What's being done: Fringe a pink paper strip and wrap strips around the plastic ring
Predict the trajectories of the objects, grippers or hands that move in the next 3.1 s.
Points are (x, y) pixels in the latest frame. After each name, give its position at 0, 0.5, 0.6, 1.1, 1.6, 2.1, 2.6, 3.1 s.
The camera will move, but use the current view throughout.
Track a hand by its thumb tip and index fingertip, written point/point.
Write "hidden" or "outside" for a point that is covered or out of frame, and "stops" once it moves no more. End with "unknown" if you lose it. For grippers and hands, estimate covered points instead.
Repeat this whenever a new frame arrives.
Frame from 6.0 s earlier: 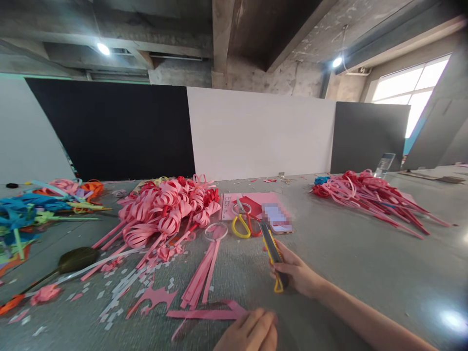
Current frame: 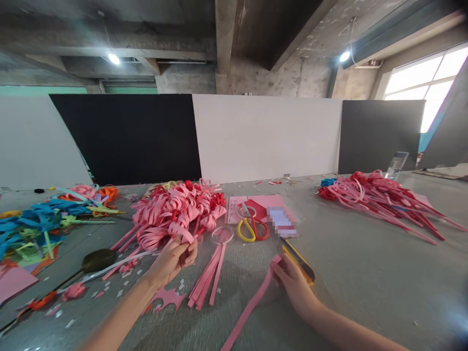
pink paper strip offcut: (183, 234) (196, 255) (201, 257) (220, 275) (209, 257) (159, 230) (157, 227) hidden
left hand: (197, 243)/(190, 248) (219, 260)/(217, 271) (222, 262)/(223, 273) (237, 280)/(234, 287) (216, 255)/(214, 258) (166, 223)/(160, 241) (165, 228)/(163, 217) (171, 231)/(177, 223)

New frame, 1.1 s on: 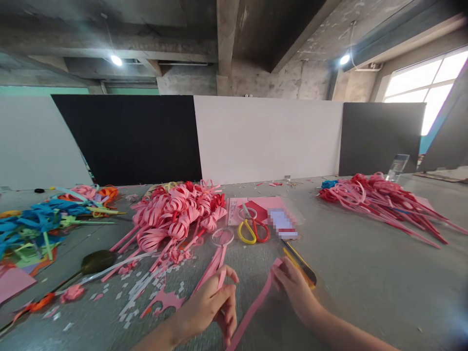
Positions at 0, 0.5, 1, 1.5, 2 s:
pink paper strip offcut: (221, 278) (210, 259) (159, 231) (158, 228) hidden
left hand: (239, 283)/(236, 290) (217, 257)/(215, 260) (167, 224)/(160, 242) (166, 229)/(163, 218) (171, 232)/(177, 224)

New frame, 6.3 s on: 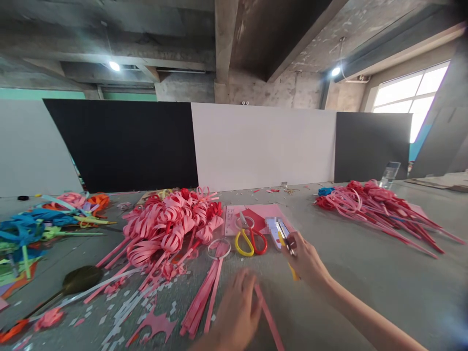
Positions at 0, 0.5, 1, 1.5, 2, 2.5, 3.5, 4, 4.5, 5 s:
yellow and black utility knife: (287, 250) (283, 262) (282, 262) (273, 256) (250, 235) (257, 229) stops
red and yellow scissors: (250, 240) (251, 237) (251, 234) (233, 216) (215, 203) (223, 208) (240, 224) (247, 231) (246, 236) (246, 236)
white tape roll: (245, 222) (245, 222) (245, 222) (245, 222) (242, 221) (266, 207) (277, 245) (278, 245) (266, 269) (265, 269)
left hand: (253, 294)/(259, 272) (259, 245)/(255, 238) (258, 236)/(255, 234) (238, 225)/(232, 229) (220, 213)/(216, 222) (228, 217)/(221, 223) unknown
right hand: (284, 247)/(286, 244) (283, 253)/(286, 252) (283, 255)/(283, 252) (271, 245)/(271, 243) (243, 223)/(245, 217) (263, 218)/(259, 217) (281, 260)/(276, 259) (281, 261)/(275, 261) (274, 297)/(264, 297) (273, 295)/(264, 295)

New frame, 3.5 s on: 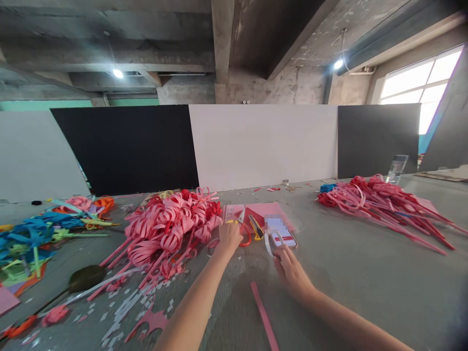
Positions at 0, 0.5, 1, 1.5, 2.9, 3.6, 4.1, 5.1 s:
red and yellow scissors: (235, 223) (243, 230) (241, 235) stops
white tape roll: (271, 244) (273, 244) (259, 268) (259, 268) (278, 270) (279, 269) (279, 269) (277, 274)
long pink paper strip: (264, 316) (264, 316) (264, 316) (264, 316) (264, 316) (259, 336) (258, 336) (253, 343)
right hand: (276, 258)/(271, 258) (276, 260)/(270, 260) (267, 295)/(257, 295) (267, 294)/(258, 294) (266, 276)/(269, 283) (266, 276)/(266, 279) (268, 274)/(264, 275) (262, 287)/(266, 297)

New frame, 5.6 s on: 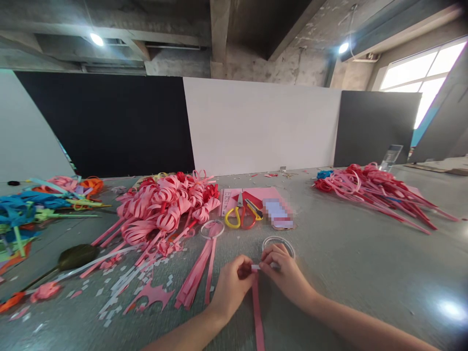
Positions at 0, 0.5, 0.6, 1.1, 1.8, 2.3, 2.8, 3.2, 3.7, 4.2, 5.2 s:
white tape roll: (278, 249) (278, 248) (278, 248) (279, 248) (279, 250) (277, 254) (275, 262) (274, 257) (280, 256) (276, 257) (280, 258)
long pink paper strip: (257, 311) (257, 311) (256, 311) (256, 311) (257, 313) (252, 307) (250, 309) (265, 300) (261, 297) (266, 303) (262, 312)
left hand: (256, 273)/(255, 272) (256, 267)/(256, 273) (255, 266)/(255, 275) (254, 266)/(256, 275) (254, 272)/(258, 281) (253, 261)/(252, 271) (253, 261)/(253, 272) (252, 257)/(251, 257) (265, 277)/(257, 268) (262, 293)/(273, 287) (259, 267)/(257, 274)
right hand: (261, 262)/(267, 272) (261, 263)/(267, 272) (261, 263)/(266, 272) (263, 269)/(256, 270) (266, 274)/(264, 280) (271, 277)/(266, 286) (262, 295)/(260, 285) (265, 266)/(270, 262) (270, 254)/(277, 253) (268, 256)/(271, 257) (266, 260)/(262, 266)

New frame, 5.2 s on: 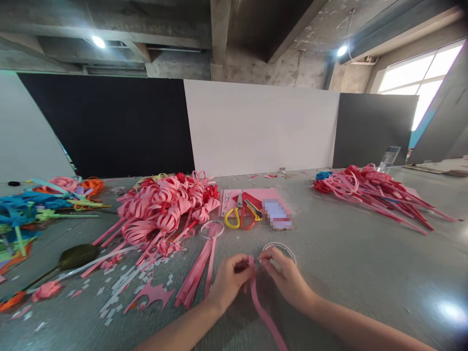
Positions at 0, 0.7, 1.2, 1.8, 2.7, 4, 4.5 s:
left hand: (258, 266)/(256, 273) (264, 276)/(261, 281) (265, 278)/(261, 281) (252, 263)/(254, 279) (252, 269)/(253, 280) (246, 260)/(242, 270) (246, 261)/(243, 271)
right hand: (265, 260)/(261, 266) (263, 265)/(262, 260) (263, 266)/(262, 262) (262, 264)/(260, 266) (261, 269)/(257, 275) (274, 267)/(252, 245) (270, 266)/(261, 264)

